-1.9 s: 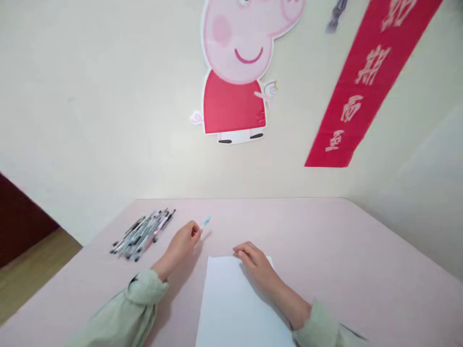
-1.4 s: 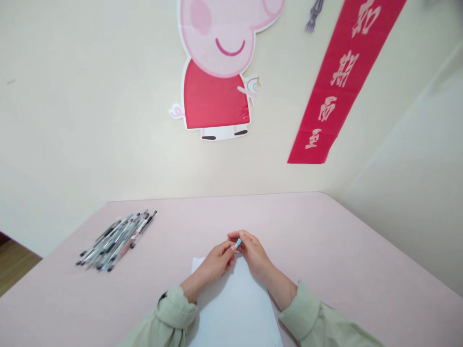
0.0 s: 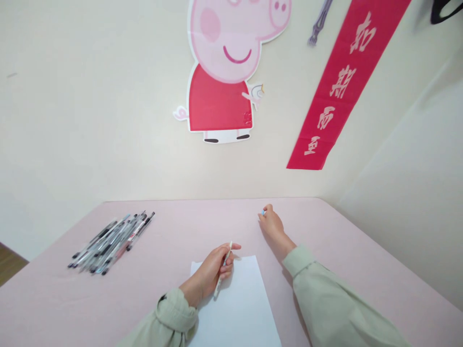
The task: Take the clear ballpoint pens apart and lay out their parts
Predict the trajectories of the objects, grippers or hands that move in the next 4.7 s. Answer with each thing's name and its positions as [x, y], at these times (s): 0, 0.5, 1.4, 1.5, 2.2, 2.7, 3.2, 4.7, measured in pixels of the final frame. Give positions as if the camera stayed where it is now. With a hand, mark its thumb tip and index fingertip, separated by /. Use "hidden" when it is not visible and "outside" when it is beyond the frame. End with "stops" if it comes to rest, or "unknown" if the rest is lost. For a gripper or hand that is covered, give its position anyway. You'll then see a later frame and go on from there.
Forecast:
small white pen tip: [231, 244] [231, 244] [236, 243] [235, 243] [240, 236] [268, 216] [268, 216] hidden
right hand: [260, 215]/[262, 209] [258, 213]/[258, 209] [237, 240]/[236, 245] [236, 240]/[237, 245] [243, 235]/[242, 236] [269, 218]/[269, 218] [270, 219]/[268, 216] unknown

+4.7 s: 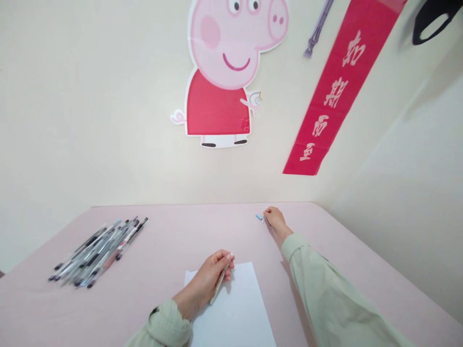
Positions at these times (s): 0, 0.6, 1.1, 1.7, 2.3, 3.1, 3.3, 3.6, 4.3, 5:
white pen barrel: [221, 280] [227, 269] [239, 251] [250, 243] [260, 222] stops
clear pen barrel: hidden hidden hidden hidden hidden hidden hidden hidden [177, 233] [222, 261]
clear pen cap: hidden hidden hidden hidden hidden hidden hidden hidden [188, 224] [230, 253]
left hand: [234, 255]/[233, 262] [226, 251]/[227, 249] [227, 250]/[225, 252] [223, 246]/[225, 244] [222, 246]/[227, 247] [218, 245]/[221, 252] [215, 245]/[219, 251] [180, 243]/[183, 241] [173, 242]/[173, 243] [228, 263]/[228, 267]

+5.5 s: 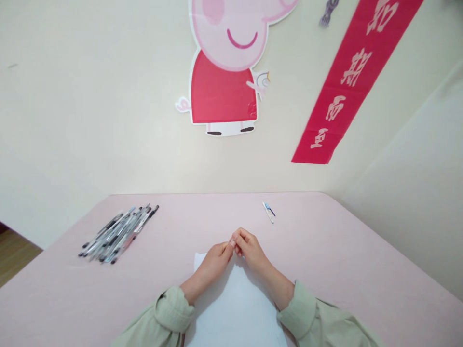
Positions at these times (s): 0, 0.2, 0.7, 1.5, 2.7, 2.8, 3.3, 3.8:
clear pen barrel: [229, 245] [230, 246] [231, 247] [225, 264] [224, 259] [224, 258] [225, 239] [227, 232]
clear pen cap: [234, 240] [234, 241] [235, 241] [245, 225] [251, 207] [255, 205] stops
small black end plug: hidden hidden hidden [221, 288] [222, 280] [222, 279] [237, 255] [243, 239]
left hand: [236, 241]/[232, 258] [235, 241]/[230, 260] [238, 242]/[236, 258] [231, 240]/[239, 246] [228, 235]/[234, 238] [228, 235]/[235, 238] [216, 225]/[221, 221] [220, 228]/[225, 227]
right hand: [233, 234]/[233, 244] [233, 234]/[233, 243] [233, 233]/[235, 245] [247, 223]/[242, 225] [250, 213]/[247, 209] [244, 222]/[240, 220] [234, 249]/[232, 254] [244, 234]/[241, 247]

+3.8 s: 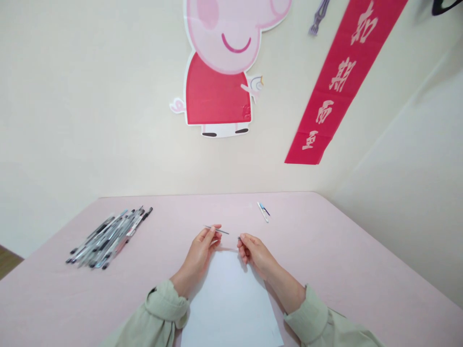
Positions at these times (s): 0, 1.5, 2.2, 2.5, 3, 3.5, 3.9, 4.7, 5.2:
left hand: [217, 228]/[221, 227] [225, 234]/[228, 233] stops
right hand: [240, 234]/[237, 246] [238, 235]/[239, 245] [236, 239]/[239, 244] [236, 238]/[239, 243] [236, 238]/[237, 240] [237, 238]/[238, 244] [238, 237]/[237, 245] [238, 238]/[238, 244] [236, 242]/[237, 241]

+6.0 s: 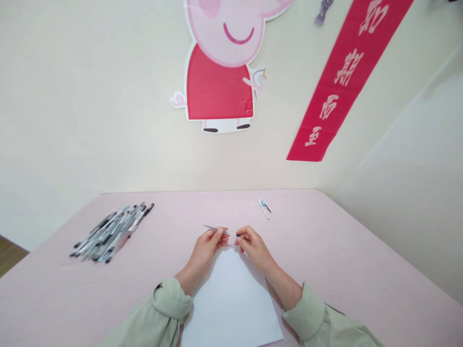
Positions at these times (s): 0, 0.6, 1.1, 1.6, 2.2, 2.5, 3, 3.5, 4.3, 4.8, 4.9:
clear pen barrel: [220, 230] [215, 229] [213, 229] [213, 228] [210, 227] [209, 225] [210, 226] [217, 230] [253, 216] stops
small black end plug: [238, 235] [240, 231] [252, 207] stops
thin black ink refill: hidden hidden hidden hidden [232, 234] [262, 224] [254, 208] stops
left hand: [224, 230]/[227, 229] [216, 225]/[218, 227] [217, 226]/[219, 228] [217, 225]/[219, 228] [214, 225]/[216, 228] [213, 226]/[216, 229] [216, 226]/[219, 229] [223, 229]/[225, 234] [222, 228]/[225, 228] [223, 229]/[226, 231] [223, 229]/[226, 231]
right hand: [237, 239]/[238, 236] [242, 231]/[240, 233] [254, 208]/[253, 209] [251, 212]/[249, 213] [248, 241]/[248, 245] [276, 234]/[276, 241] [261, 218]/[261, 220] [229, 241]/[229, 242] [254, 220]/[258, 223] stops

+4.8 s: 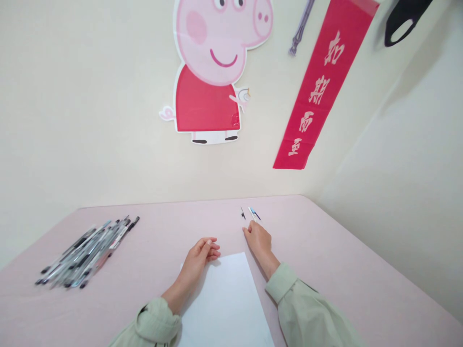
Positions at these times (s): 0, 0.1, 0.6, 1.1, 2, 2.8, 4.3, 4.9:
pink and white pen: [107, 254] [107, 254] [107, 254] [152, 249] [220, 240] [222, 245] [211, 241] [203, 249]
left hand: [212, 240]/[215, 242] [212, 240]/[216, 243] [210, 245]/[211, 249] [110, 250]/[110, 247] [208, 251]/[207, 249] [211, 258]/[210, 266] [196, 239]/[202, 238] [204, 243]/[208, 240]
right hand: [245, 229]/[249, 233] [244, 228]/[249, 234] [213, 252]/[217, 262] [212, 257]/[215, 265] [230, 233]/[227, 236] [232, 231]/[228, 239] [218, 244]/[208, 252] [208, 259]/[210, 266]

